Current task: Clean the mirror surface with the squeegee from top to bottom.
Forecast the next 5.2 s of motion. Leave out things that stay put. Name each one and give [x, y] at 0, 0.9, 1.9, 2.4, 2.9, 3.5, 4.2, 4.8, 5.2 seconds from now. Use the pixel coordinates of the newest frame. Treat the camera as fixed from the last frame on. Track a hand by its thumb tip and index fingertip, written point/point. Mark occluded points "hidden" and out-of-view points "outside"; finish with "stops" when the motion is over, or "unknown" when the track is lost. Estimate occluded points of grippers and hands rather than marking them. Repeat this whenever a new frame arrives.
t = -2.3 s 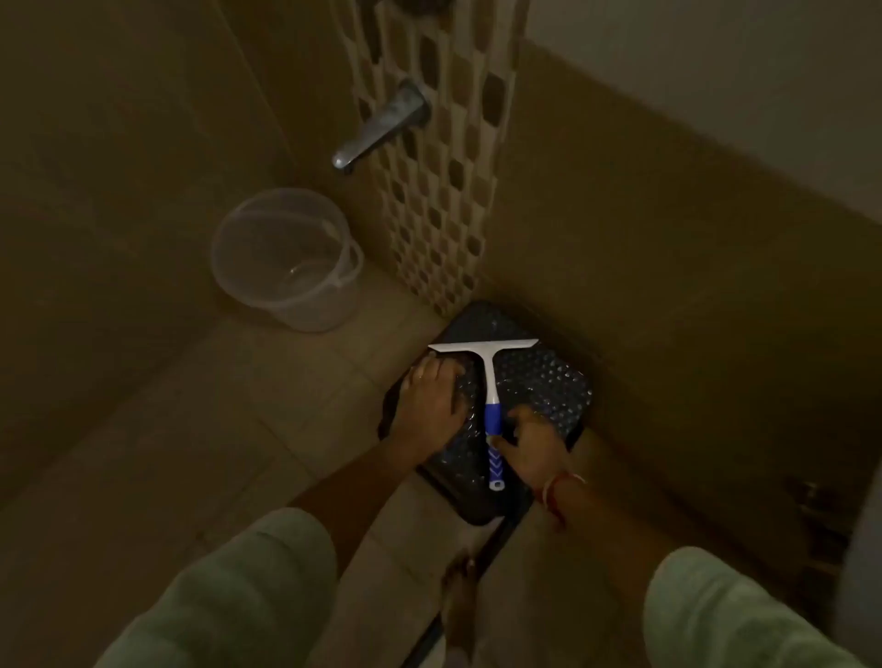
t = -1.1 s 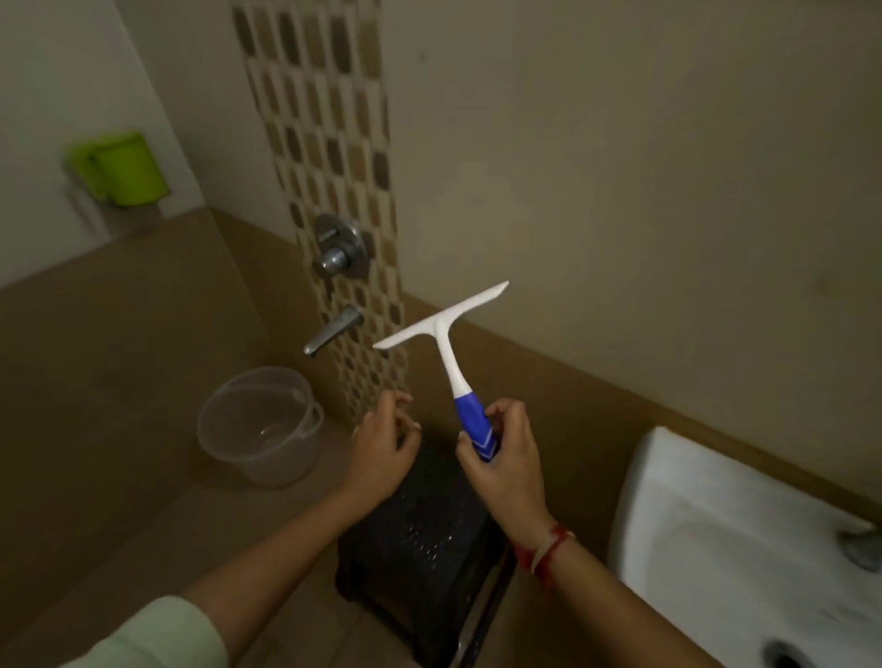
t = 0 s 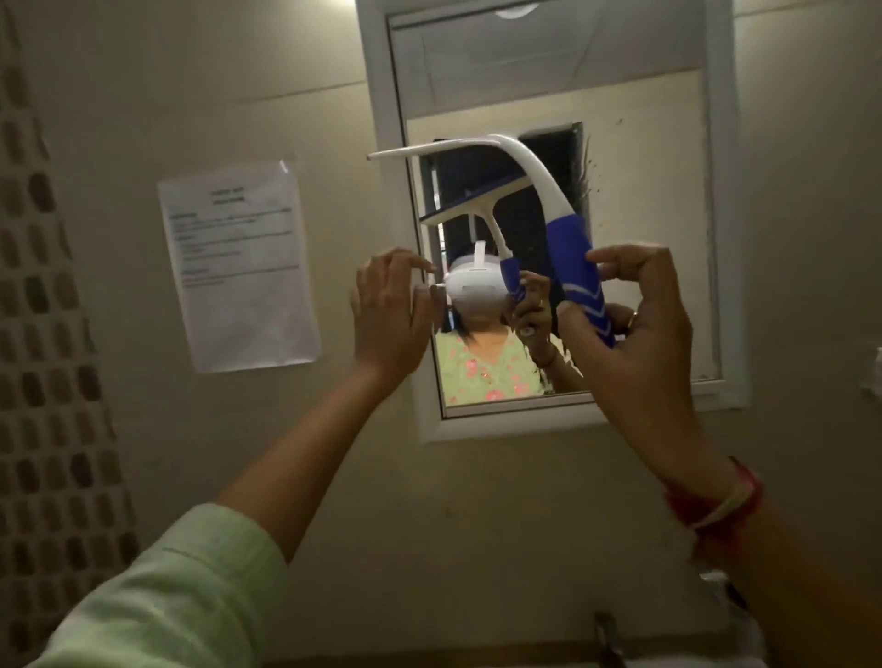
white squeegee with blue handle: [554, 207] [538, 66] [508, 62] [500, 103] [504, 152] [506, 157] [502, 159] [509, 203] [505, 209]
left hand: [420, 285]/[423, 272] [402, 207]/[388, 166] [403, 216]/[383, 170] [404, 213]/[383, 170] [402, 215]/[382, 173] [402, 216]/[382, 175] stops
right hand: [556, 305]/[593, 261] [548, 163]/[573, 101] [508, 131]/[526, 66] [497, 176]/[517, 104] [493, 231]/[514, 166] [495, 234]/[519, 167] [492, 236]/[516, 171] [487, 285]/[520, 224] [481, 284]/[516, 228]

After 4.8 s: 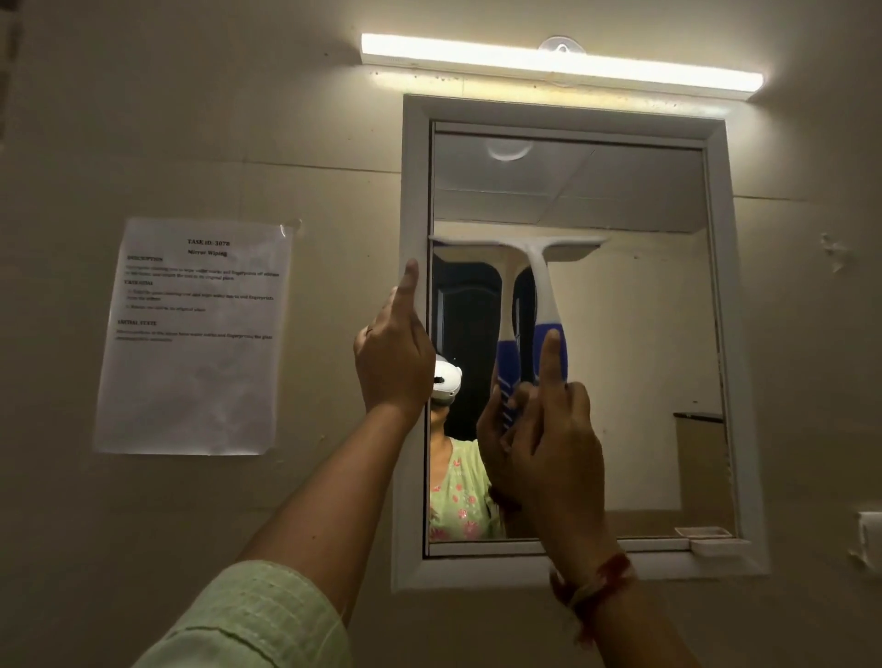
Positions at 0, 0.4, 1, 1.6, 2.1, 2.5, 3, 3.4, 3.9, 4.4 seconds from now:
white squeegee with blue handle: [546, 313] [544, 318] [540, 371] [545, 428] [545, 446] [541, 454] [548, 487] [548, 468] [560, 509] [558, 553]
left hand: [413, 307]/[405, 262] [410, 306]/[403, 265] [407, 309]/[405, 271] [410, 316]/[407, 278] [407, 321]/[406, 283] [405, 324]/[405, 288] [404, 331]/[406, 297] [407, 333]/[407, 300] stops
right hand: [506, 397]/[557, 336] [505, 396]/[554, 340] [496, 455]/[545, 397] [507, 522]/[547, 455] [508, 535]/[546, 472] [505, 542]/[540, 482] [506, 578]/[549, 514] [519, 559]/[546, 498] [526, 603]/[559, 543] [522, 657]/[560, 585]

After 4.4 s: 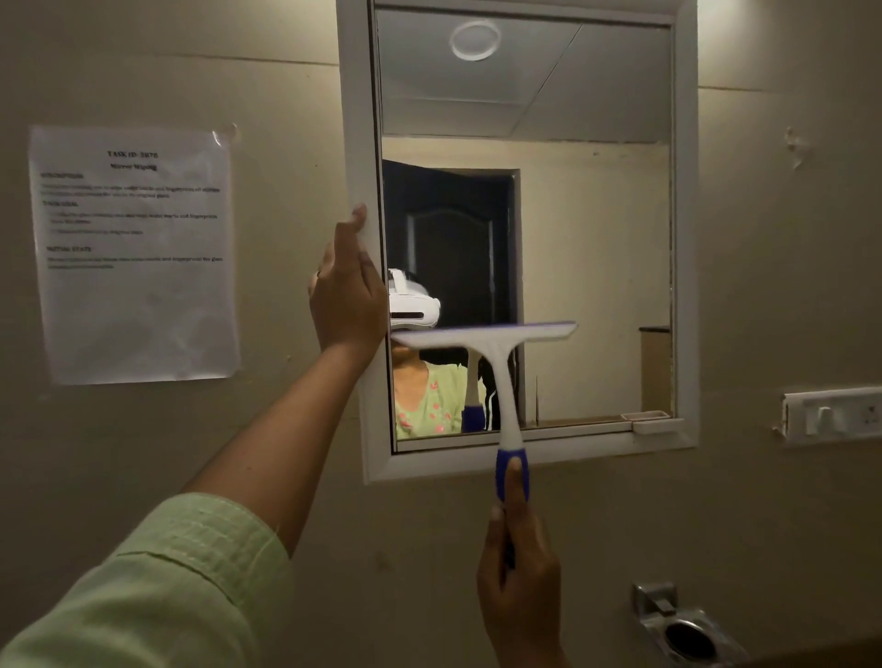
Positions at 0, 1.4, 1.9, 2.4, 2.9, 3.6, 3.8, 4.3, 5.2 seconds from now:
white squeegee with blue handle: [510, 435] [508, 496] [506, 511] [509, 496] [517, 538] [611, 163] [601, 105] [578, 78] [590, 154]
right hand: [478, 520]/[510, 461] [484, 571]/[505, 515] [477, 590]/[503, 533] [482, 579]/[508, 519] [499, 623]/[518, 564] [596, 250]/[626, 197] [589, 190]/[623, 134] [562, 151]/[599, 95] [568, 227]/[609, 171]

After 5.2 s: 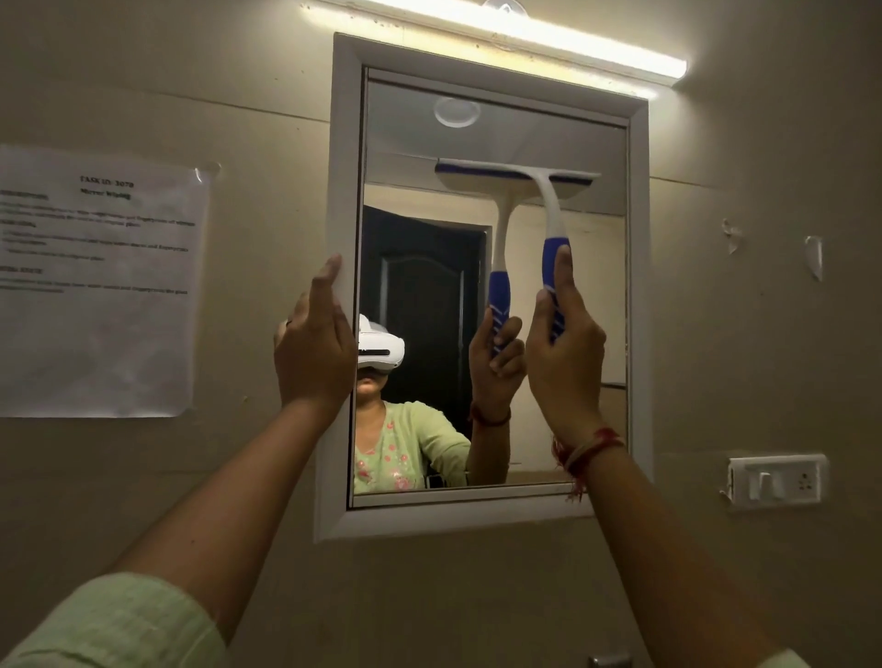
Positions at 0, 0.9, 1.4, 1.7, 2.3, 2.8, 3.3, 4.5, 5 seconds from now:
white squeegee with blue handle: [555, 230] [555, 321] [557, 365] [557, 432] [557, 487] [556, 535] [570, 567] [572, 556] [569, 588]
left hand: [333, 299]/[331, 259] [332, 301]/[333, 258] [333, 304]/[331, 260] [333, 305]/[332, 263] [332, 308]/[333, 278] [338, 307]/[336, 280] [337, 307]/[334, 287] [332, 307]/[320, 295] [328, 307]/[322, 284]
right hand: [534, 293]/[572, 247] [541, 396]/[576, 345] [539, 440]/[570, 390] [533, 509]/[568, 461] [531, 569]/[565, 514] [540, 614]/[559, 550] [545, 657]/[571, 597] [549, 651]/[579, 590] outside/[581, 625]

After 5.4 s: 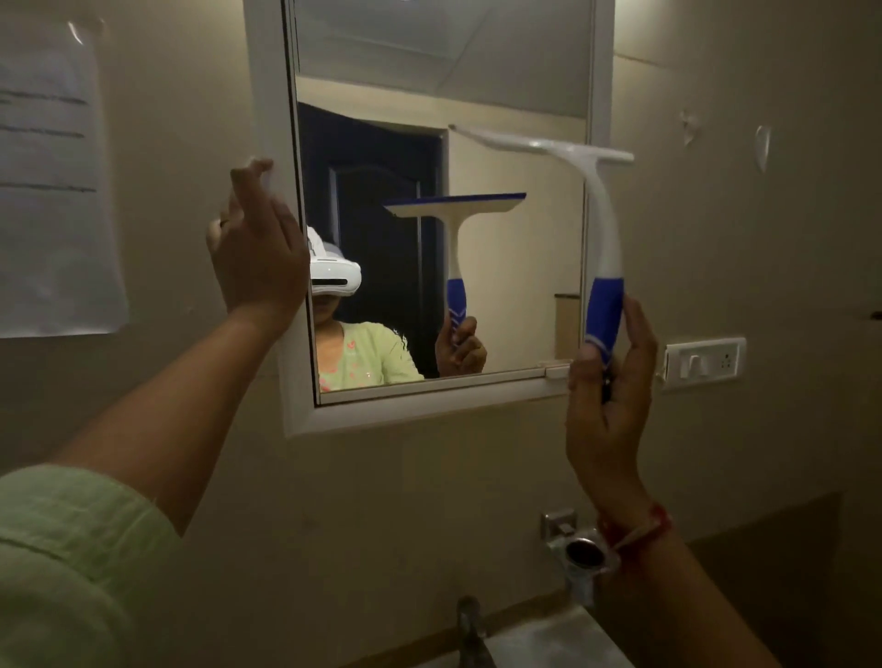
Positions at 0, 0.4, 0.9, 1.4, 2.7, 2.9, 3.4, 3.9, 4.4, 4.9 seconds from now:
white squeegee with blue handle: [608, 264] [576, 86] [566, 23] [568, 61] [560, 247] [560, 210] [562, 244] [561, 282] [562, 302] [560, 326]
right hand: [586, 344]/[619, 299] [576, 164]/[601, 110] [559, 95]/[584, 41] [562, 131]/[592, 79] [547, 312]/[570, 267] [549, 276]/[575, 232] [551, 309]/[577, 265] [547, 349]/[570, 306] [549, 368]/[574, 322] [545, 396]/[571, 350]

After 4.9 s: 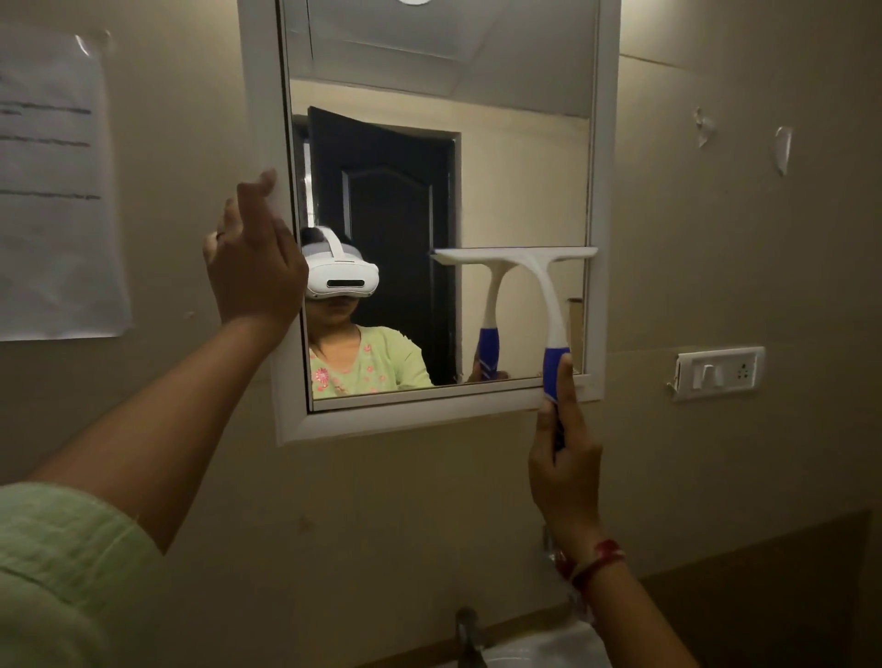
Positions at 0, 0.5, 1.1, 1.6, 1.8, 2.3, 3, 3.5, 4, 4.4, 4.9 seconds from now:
white squeegee with blue handle: [557, 336] [556, 365] [552, 364] [551, 373] [550, 429] [543, 438] [564, 439] [571, 436] [574, 411] [580, 437] [591, 427]
right hand: [540, 408]/[567, 361] [542, 437]/[570, 389] [534, 431]/[562, 386] [538, 445]/[564, 396] [530, 506]/[557, 457] [521, 511]/[547, 463] [548, 517]/[569, 460] [567, 524]/[588, 458] [572, 492]/[590, 427] [587, 514]/[594, 451] [603, 499]/[609, 436]

